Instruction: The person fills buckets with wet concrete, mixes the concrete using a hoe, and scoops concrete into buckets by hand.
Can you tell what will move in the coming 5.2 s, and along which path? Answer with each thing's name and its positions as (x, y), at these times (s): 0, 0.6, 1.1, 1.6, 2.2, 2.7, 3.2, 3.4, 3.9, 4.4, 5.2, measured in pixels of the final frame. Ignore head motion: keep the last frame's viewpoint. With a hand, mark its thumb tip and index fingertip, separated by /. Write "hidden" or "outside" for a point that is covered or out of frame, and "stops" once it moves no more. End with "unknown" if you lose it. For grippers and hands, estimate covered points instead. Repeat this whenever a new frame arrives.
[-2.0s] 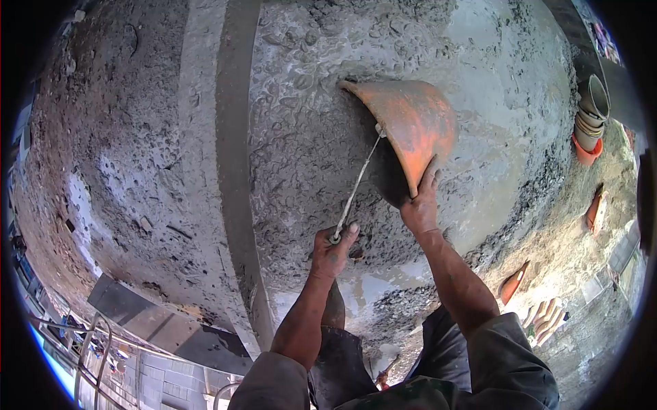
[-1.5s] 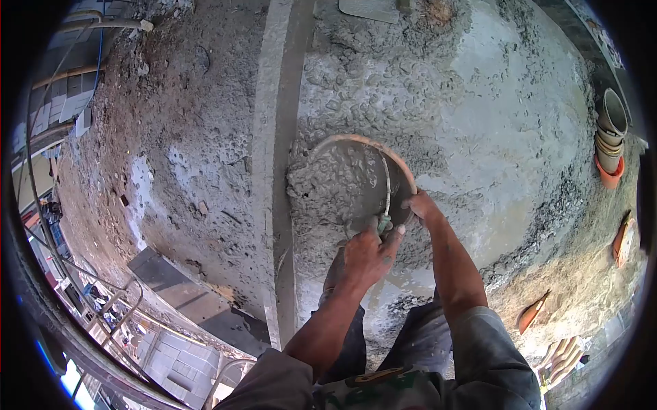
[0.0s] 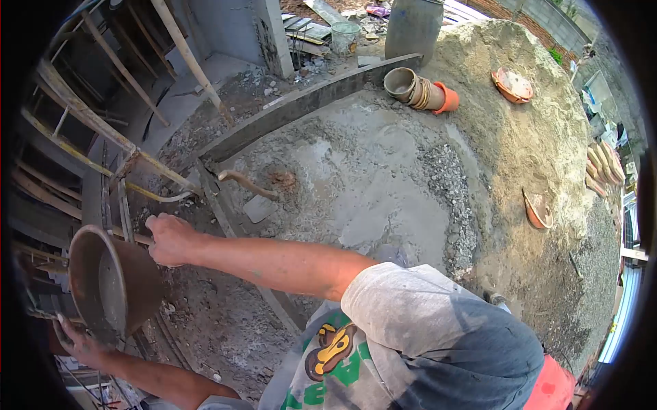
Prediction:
cement-stained bucket with thin wire handle: (401, 83) (401, 83) (401, 83) (401, 83) (402, 83) (395, 85) (414, 132) (426, 138) (438, 233) (384, 281) (440, 303)
faded orange bucket with white handle grip: hidden hidden hidden hidden hidden (390, 106) (416, 182) (448, 213) stops
nested dusty buckets with yellow handle: (425, 94) (425, 94) (425, 94) (425, 94) (425, 100) (422, 114) (445, 194) (466, 208) (468, 218) stops
left hand: (67, 322)/(62, 314) (280, 205)/(280, 207) unknown
right hand: (163, 243)/(161, 235) (444, 220)/(443, 223) unknown

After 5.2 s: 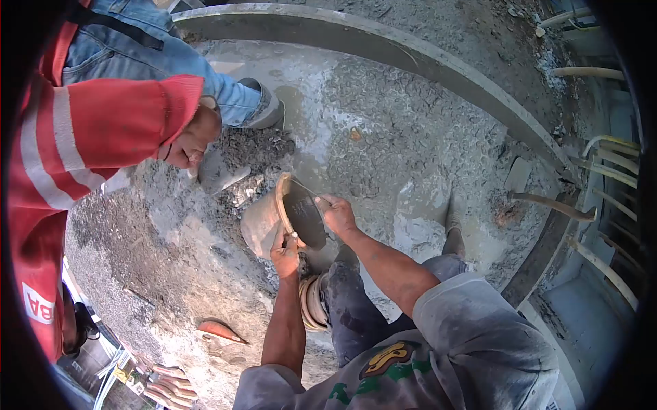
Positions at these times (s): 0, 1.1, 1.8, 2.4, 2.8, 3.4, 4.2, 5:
cement-stained bucket with thin wire handle: (281, 217) (441, 147) hidden hidden hidden hidden hidden hidden
faded orange bucket with white handle grip: (327, 302) (327, 302) (327, 302) (327, 302) (327, 302) (327, 302) (327, 302) (369, 294)
left hand: (292, 234)/(286, 223) (391, 155)/(386, 159) (596, 225)/(577, 208) (617, 226)/(599, 208) (514, 284)/(505, 274) (361, 340)/(353, 342) (356, 327)/(360, 327) (371, 324)/(375, 314)
right hand: (317, 200)/(318, 198) (484, 160)/(488, 163) unknown

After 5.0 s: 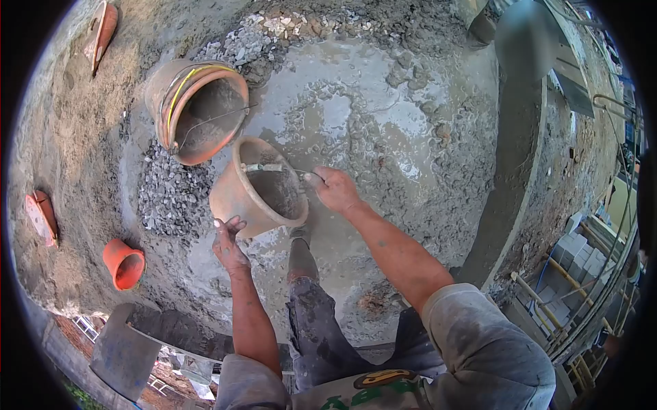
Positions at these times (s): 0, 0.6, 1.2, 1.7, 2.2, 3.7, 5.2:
faded orange bucket with white handle grip: (259, 190) (333, 172) (449, 194) (463, 212) (461, 209) hidden hidden
cement-stained orange bucket with wire handle: (203, 115) (203, 115) (203, 115) (203, 115) (203, 115) (203, 115) (375, 214)
left hand: (218, 220)/(231, 215) (305, 180)/(293, 178) (438, 168)/(430, 174) (440, 189)/(424, 184) (289, 178)/(288, 190) (347, 326)/(335, 311) (428, 334)/(431, 310)
right hand: (309, 177)/(315, 179) (402, 189)/(403, 203) (489, 243)/(483, 252) (484, 251)/(479, 254) (460, 244)/(452, 248) unknown

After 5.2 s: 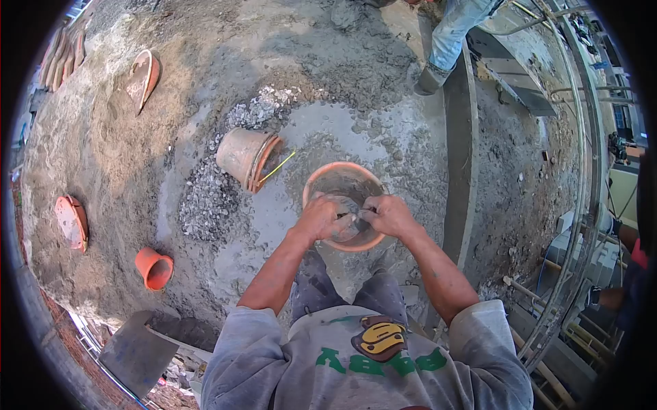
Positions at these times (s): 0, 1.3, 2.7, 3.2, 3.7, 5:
cement-stained orange bucket with wire handle: (345, 205) (286, 136) (405, 237) (394, 228) (491, 291) hidden
left hand: (347, 216)/(348, 208) (296, 125)/(293, 124) (391, 210)/(384, 200) (280, 177)/(277, 181) (464, 229)/(457, 221) (253, 252)/(257, 254)
right hand: (367, 218)/(368, 205) (337, 157)/(333, 160) (415, 248)/(414, 245) (416, 241)/(412, 245) (551, 326)/(547, 324) (505, 254)/(513, 244)

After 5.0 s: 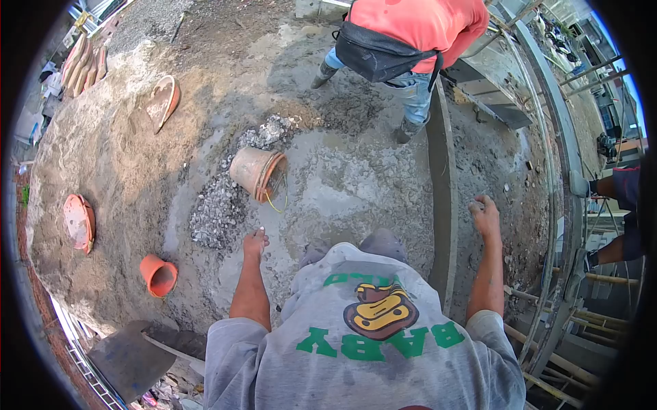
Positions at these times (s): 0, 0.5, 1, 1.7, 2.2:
left hand: (263, 227)/(265, 232) (261, 259)/(264, 264) (282, 287)/(285, 287) (305, 301)/(309, 303) (283, 324)/(286, 322)
right hand: (472, 206)/(478, 199) (389, 179)/(392, 172) (128, 113)/(136, 110) (363, 171)/(368, 170) (367, 190)/(368, 191)

